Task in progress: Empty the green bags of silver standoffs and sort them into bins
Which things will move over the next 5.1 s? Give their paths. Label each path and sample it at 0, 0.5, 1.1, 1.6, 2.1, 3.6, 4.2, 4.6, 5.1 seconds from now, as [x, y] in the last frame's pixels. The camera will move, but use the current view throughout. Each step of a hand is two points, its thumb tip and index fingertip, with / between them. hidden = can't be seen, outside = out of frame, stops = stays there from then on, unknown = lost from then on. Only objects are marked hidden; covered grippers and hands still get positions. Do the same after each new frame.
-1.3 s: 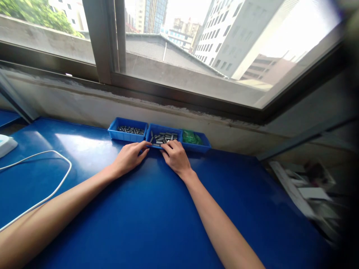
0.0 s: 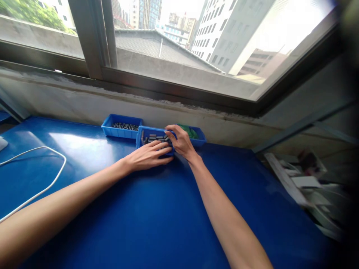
blue plastic bin: [155, 139] [156, 135] [156, 136] [155, 136] [156, 136] [160, 133] [157, 132] stops
pile of silver standoffs: [157, 140] [160, 145] [163, 146] [162, 150] [166, 153] [167, 156] [165, 155] [165, 155] [159, 155]
left hand: [164, 160]/[172, 158] [163, 156]/[169, 154] [162, 155]/[168, 151] [163, 154]/[168, 150] [165, 158]/[169, 153] [163, 155]/[161, 149] [162, 152]/[159, 147] [162, 150]/[159, 145] [151, 157]/[153, 146]
right hand: [166, 131]/[165, 130] [164, 137]/[169, 134] [164, 139]/[162, 131] [164, 142]/[162, 133] [163, 142]/[163, 132] [165, 129]/[165, 124] [159, 130]/[158, 125] [162, 135]/[160, 133] [173, 148]/[172, 146]

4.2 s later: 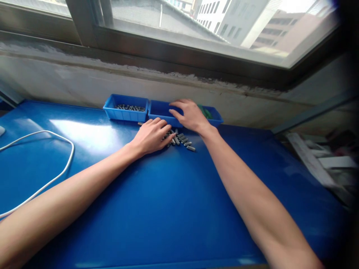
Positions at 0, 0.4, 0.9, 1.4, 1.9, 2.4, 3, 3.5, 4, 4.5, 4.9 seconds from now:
blue plastic bin: [127, 108] [127, 108] [127, 108] [127, 108] [127, 108] [127, 108] [121, 104] [105, 108] [106, 109] [120, 110] [127, 114]
pile of silver standoffs: [177, 139] [177, 139] [171, 138] [163, 137] [164, 137] [172, 136] stops
pile of short metal screws: [130, 108] [130, 108] [130, 108] [130, 108] [130, 108] [130, 108] [122, 103] [125, 108] [129, 114] [133, 121] [143, 128]
left hand: [174, 135]/[170, 130] [174, 133]/[169, 129] [162, 141]/[163, 130] [155, 137]/[152, 127] [160, 131]/[162, 125] [130, 125]/[136, 126] [129, 114]/[133, 123] [109, 105]/[122, 103] [117, 114]/[122, 112] [133, 129]/[132, 118] [139, 133]/[136, 117]
right hand: [169, 110]/[167, 105] [173, 116]/[169, 115] [186, 130]/[184, 128] [173, 128]/[172, 125] [171, 124]/[169, 123] [147, 114]/[145, 109] [138, 116]/[138, 117] [130, 126]/[126, 108] [144, 141]/[143, 139] [152, 141]/[143, 133] [157, 138]/[151, 129]

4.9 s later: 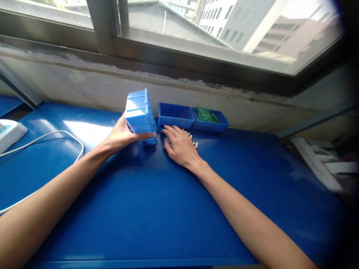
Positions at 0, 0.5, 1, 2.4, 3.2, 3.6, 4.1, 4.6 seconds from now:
blue plastic bin: [141, 117] [155, 120] [162, 120] [132, 101] [139, 111] stops
blue plastic bin: [211, 120] [211, 120] [211, 120] [211, 120] [211, 120] [211, 120] [211, 120] [215, 126]
pile of short metal screws: [155, 131] [166, 140] hidden [159, 141] [162, 142] [166, 145] [160, 131] [160, 131]
pile of green bags: [207, 115] [207, 115] [207, 115] [207, 115] [207, 115] [207, 115] [207, 115] [211, 121]
left hand: [152, 135]/[148, 120] [159, 136]/[152, 108] [164, 136]/[153, 101] [137, 107]/[134, 105] [165, 139]/[155, 135] [170, 130]/[164, 129] [167, 125]/[162, 114] [190, 136]/[191, 126]
right hand: [166, 140]/[161, 131] [165, 142]/[163, 127] [169, 140]/[162, 134] [146, 113]/[146, 112] [171, 120]/[166, 115] [197, 122]/[193, 115] [201, 128]/[197, 120] [211, 134]/[217, 131]

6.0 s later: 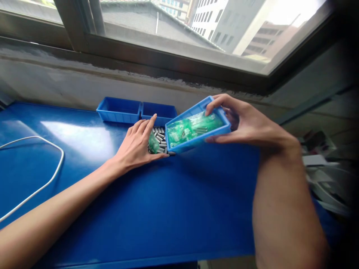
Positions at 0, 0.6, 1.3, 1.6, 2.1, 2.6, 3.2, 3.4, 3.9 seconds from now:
blue plastic bin: [197, 126] [182, 120] [212, 118] [205, 117] [194, 119] stops
pile of green bags: [192, 128] [159, 139] [167, 143] [170, 148] [168, 148] [163, 148] [161, 148] stops
green bag of standoffs: hidden hidden [178, 180] [178, 180] [178, 180] [182, 168] [184, 161] hidden hidden
left hand: [167, 156]/[156, 114] [160, 150]/[163, 120] [160, 173]/[170, 131] [188, 143]/[182, 127] [176, 147]/[178, 128] [154, 169]/[164, 138] [153, 160]/[158, 139] [152, 152]/[157, 136] [150, 145]/[155, 135]
right hand: [208, 142]/[208, 116] [182, 137]/[165, 104] [211, 125]/[212, 95] [210, 120]/[224, 99] [200, 126]/[208, 111] [175, 174]/[170, 137] [174, 140]/[169, 132] [169, 137]/[166, 133] [169, 141]/[166, 138]

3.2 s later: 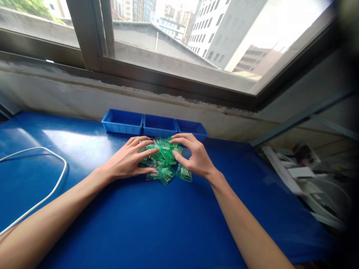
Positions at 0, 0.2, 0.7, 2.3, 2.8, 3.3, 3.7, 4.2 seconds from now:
green bag of standoffs: hidden hidden hidden hidden hidden hidden [177, 145] [181, 136]
left hand: [154, 171]/[160, 150] [154, 163]/[158, 148] [152, 156]/[157, 146] [151, 155]/[156, 147] [151, 155]/[156, 147] [151, 155]/[156, 147] [150, 155]/[155, 148] [168, 144]/[169, 140]

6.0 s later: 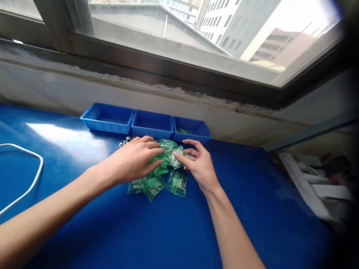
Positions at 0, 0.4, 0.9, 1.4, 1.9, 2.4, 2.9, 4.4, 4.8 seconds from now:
green bag of standoffs: [177, 157] [177, 152] [171, 144] [167, 149] [167, 149] [167, 148] [167, 144] [183, 131] hidden
green bag of standoffs: hidden hidden hidden hidden hidden hidden hidden [166, 152] [173, 139]
left hand: [163, 161]/[165, 154] [161, 160]/[163, 152] [162, 156]/[167, 149] [149, 140]/[149, 124] [143, 133]/[137, 125] [150, 137]/[149, 132] [158, 141]/[162, 129] [157, 156]/[161, 149] [160, 150]/[163, 136]
right hand: [175, 153]/[182, 142] [181, 151]/[184, 147] [181, 147]/[181, 143] [183, 138]/[185, 129] [169, 139]/[168, 130] [168, 151]/[168, 137] [173, 144]/[171, 139] [167, 157]/[164, 145] [176, 142]/[177, 137]

